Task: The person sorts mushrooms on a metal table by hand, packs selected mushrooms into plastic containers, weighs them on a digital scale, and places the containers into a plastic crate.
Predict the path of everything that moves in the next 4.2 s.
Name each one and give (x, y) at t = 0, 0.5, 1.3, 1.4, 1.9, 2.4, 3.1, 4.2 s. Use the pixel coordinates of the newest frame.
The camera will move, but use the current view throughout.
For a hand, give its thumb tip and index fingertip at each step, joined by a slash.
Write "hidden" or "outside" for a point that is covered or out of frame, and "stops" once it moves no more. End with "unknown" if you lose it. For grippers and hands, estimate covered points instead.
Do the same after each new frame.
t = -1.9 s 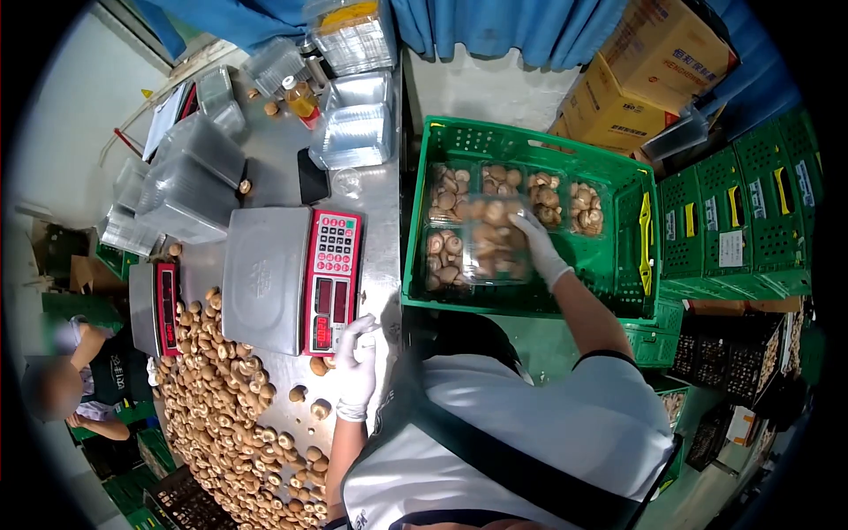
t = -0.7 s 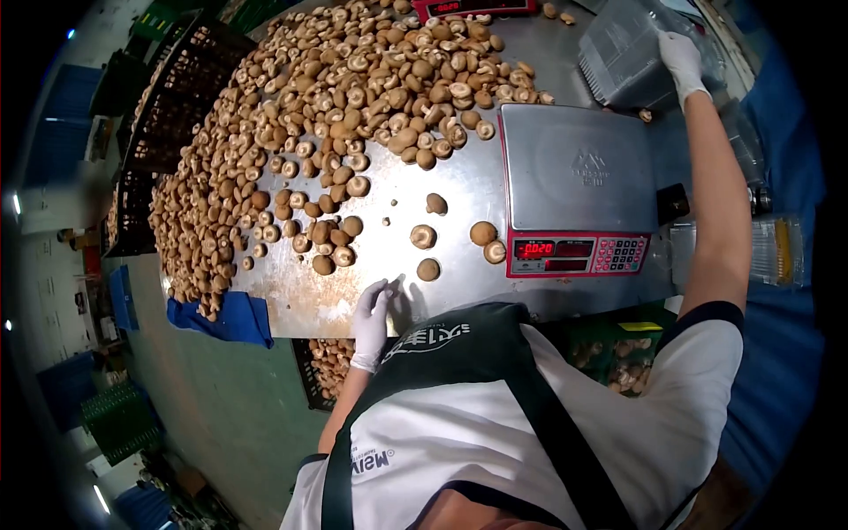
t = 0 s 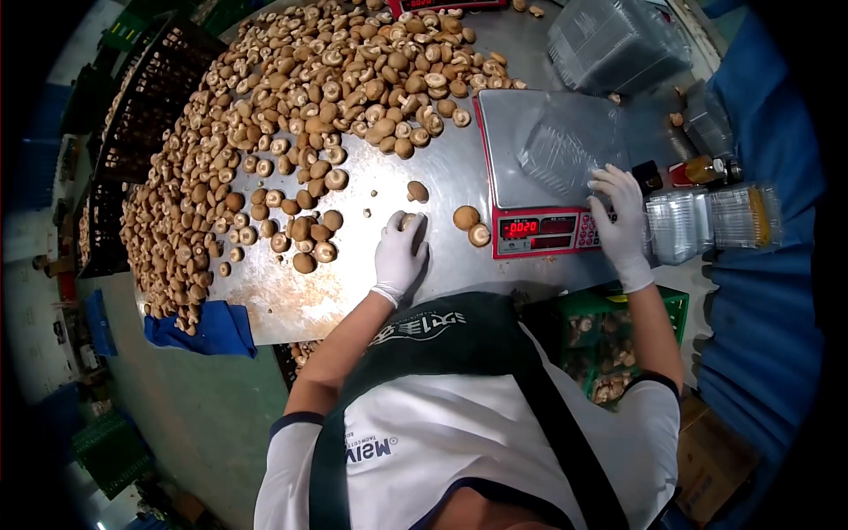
handful of brown mushrooms: (411, 225) (395, 260) (352, 303) (345, 308) (302, 266) (302, 285) (328, 309) (545, 152)
handful of brown mushrooms: (472, 225) (451, 217) (440, 230) (393, 210) (312, 201) (334, 196) (356, 225) (581, 153)
left hand: (425, 245)/(422, 216) (385, 253)/(390, 236) (330, 289)/(351, 287) (323, 297)/(342, 292) (301, 273)/(283, 260) (281, 279)/(291, 265) (316, 311)/(318, 290) (556, 178)/(564, 120)
right hand: (597, 198)/(595, 185) (450, 225)/(442, 207) (435, 242)/(438, 232) (376, 229)/(379, 223) (300, 193)/(306, 197) (324, 169)/(312, 181) (344, 234)/(336, 214) (586, 161)/(586, 123)

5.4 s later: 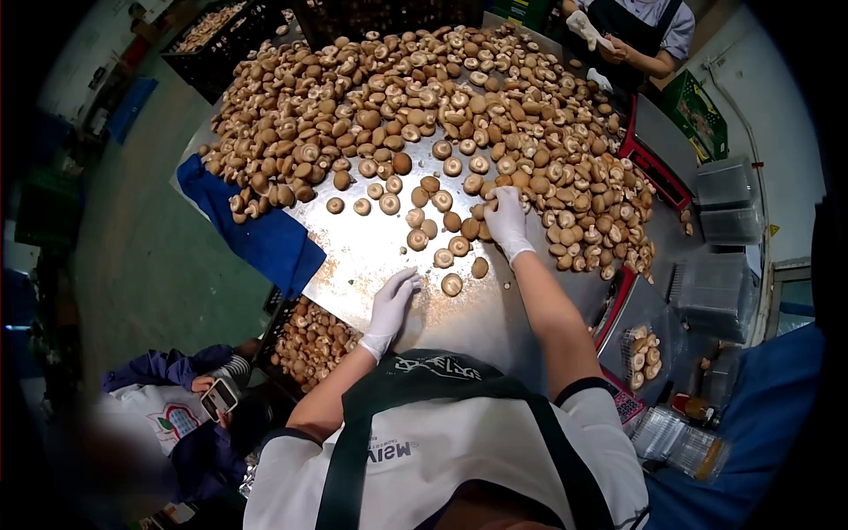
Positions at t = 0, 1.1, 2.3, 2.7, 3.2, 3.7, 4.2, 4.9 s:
handful of brown mushrooms: hidden hidden hidden hidden (387, 227) (468, 211) (394, 255) (436, 200)
left hand: (410, 282)/(416, 270) (402, 251)/(421, 246) (384, 296)/(376, 275) stops
right hand: (486, 208)/(491, 198) (427, 253)/(425, 244) (423, 251)/(409, 237) (447, 249)/(447, 245) (388, 234)/(385, 221) (460, 204)/(463, 203) (391, 263)/(392, 244) (445, 184)/(434, 181)

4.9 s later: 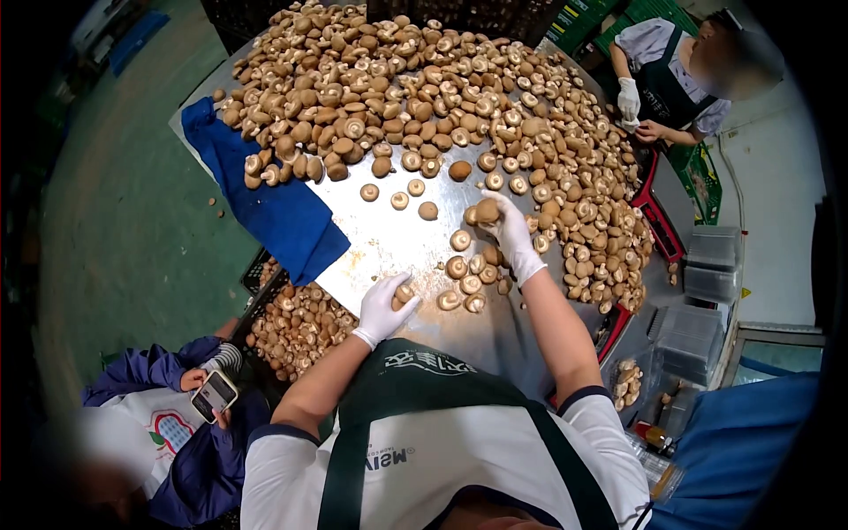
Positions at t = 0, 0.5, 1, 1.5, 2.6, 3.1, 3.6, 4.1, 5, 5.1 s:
handful of brown mushrooms: (484, 213) (467, 178) (443, 137) (490, 125) (472, 165) (438, 131) (462, 149) (423, 163) (434, 164) (462, 167)
right hand: (497, 201)/(485, 194) (472, 157)/(458, 155) (452, 108)/(433, 112) (497, 97)/(492, 89) (465, 166)/(469, 153) (429, 135)/(428, 126) (451, 134)/(443, 137) (417, 166)/(420, 149) (432, 152)/(429, 152) (460, 153)/(451, 155)

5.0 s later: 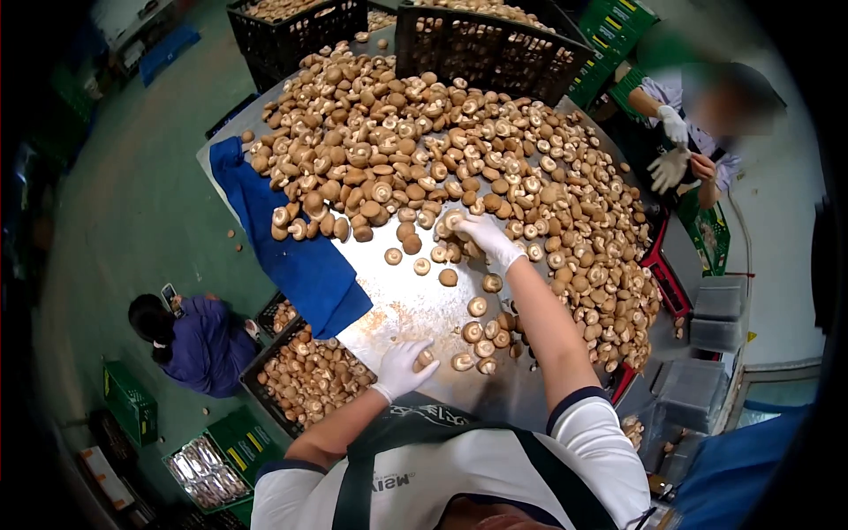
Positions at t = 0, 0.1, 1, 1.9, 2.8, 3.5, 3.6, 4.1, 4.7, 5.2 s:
clear plastic clamshell container: (635, 432) (635, 432) (635, 432) (635, 432) (635, 432) (635, 432) (635, 432) (635, 432) (621, 418) (620, 435)
handful of brown mushrooms: (456, 229) (482, 234) (443, 244) (579, 397) (627, 433) (627, 429) (627, 429) (627, 429) hidden hidden
left hand: (436, 363)/(430, 342) (438, 362)/(431, 341) (438, 362)/(430, 342) (563, 379)/(565, 361) (645, 436)/(658, 417) (536, 421)/(542, 406) (509, 422)/(514, 411) (511, 423)/(518, 418) (606, 426)/(609, 417) (620, 424)/(614, 424)
right hand: (455, 223)/(453, 220) (482, 225)/(473, 225) (440, 261)/(436, 242) (592, 425)/(609, 407) (650, 454)/(660, 446) (608, 504)/(610, 495) (608, 505)/(610, 495) (656, 480)/(662, 471) (661, 445)/(655, 435) (625, 471)/(631, 463)

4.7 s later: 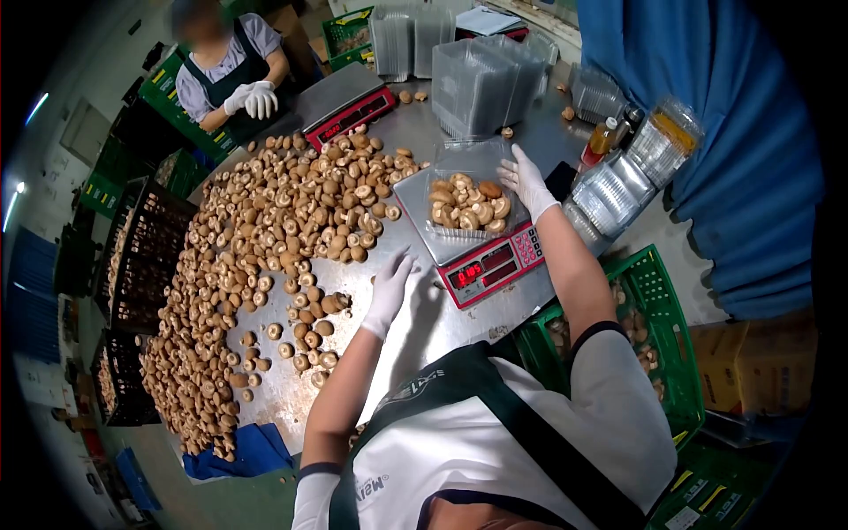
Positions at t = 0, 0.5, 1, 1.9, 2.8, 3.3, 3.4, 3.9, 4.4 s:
clear plastic clamshell container: (468, 199) (474, 211) (475, 221) (539, 249) (602, 415) hidden hidden hidden hidden
clear plastic clamshell container: hidden hidden hidden hidden hidden hidden hidden (494, 46) (488, 29)
left hand: (407, 259)/(410, 246) (429, 227)/(433, 233) (443, 253)/(441, 251) (519, 297)/(515, 290) (433, 334)/(440, 333) (386, 368)/(389, 360) (378, 381)/(380, 373) (367, 384)/(370, 376) (359, 380)/(357, 374)
right hand: (514, 146)/(504, 151) (522, 213)/(518, 199) (523, 229)/(518, 221) (579, 259)/(558, 242) (638, 363)/(656, 362) (462, 72)/(466, 62) (458, 72)/(468, 72) (485, 62)/(496, 63) (480, 31)/(495, 32)

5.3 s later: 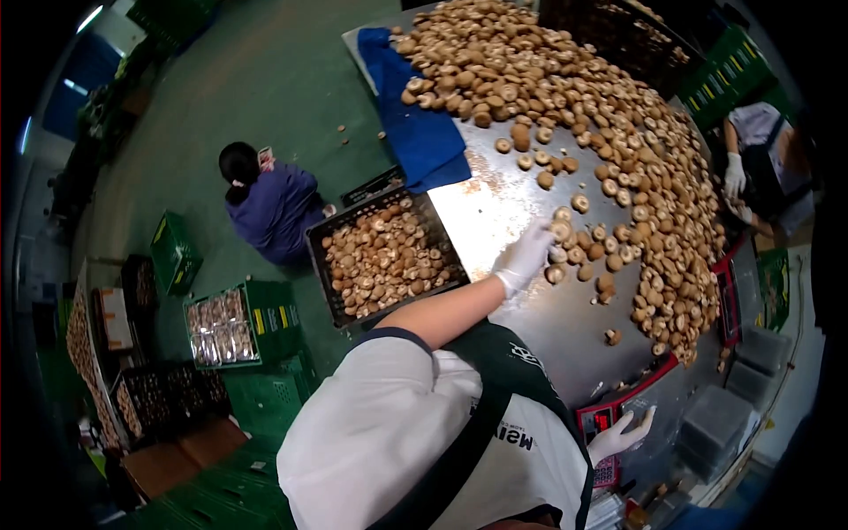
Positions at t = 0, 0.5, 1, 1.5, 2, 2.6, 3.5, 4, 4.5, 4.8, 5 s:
handful of brown mushrooms: hidden hidden hidden hidden hidden (627, 261) (581, 246) (599, 264) (597, 246) (602, 227) (603, 227)
left hand: (553, 235)/(557, 231) (365, 167)/(357, 163) (550, 250)/(547, 210) (619, 207)/(614, 184) (665, 244)/(661, 222) (621, 273)/(635, 250) (592, 232)/(599, 238) (614, 250)/(621, 256) (599, 262)/(607, 242) (601, 239)/(613, 217) (604, 242)/(612, 220)
right hand: (635, 415)/(654, 409) (629, 366)/(646, 352) (611, 365)/(617, 372) (684, 311)/(665, 307) (679, 263)/(668, 266) (670, 305)/(684, 300) (639, 244)/(651, 242) (642, 272)/(658, 259) (671, 241)/(677, 234) (668, 237)/(676, 230) (642, 255)/(649, 244)

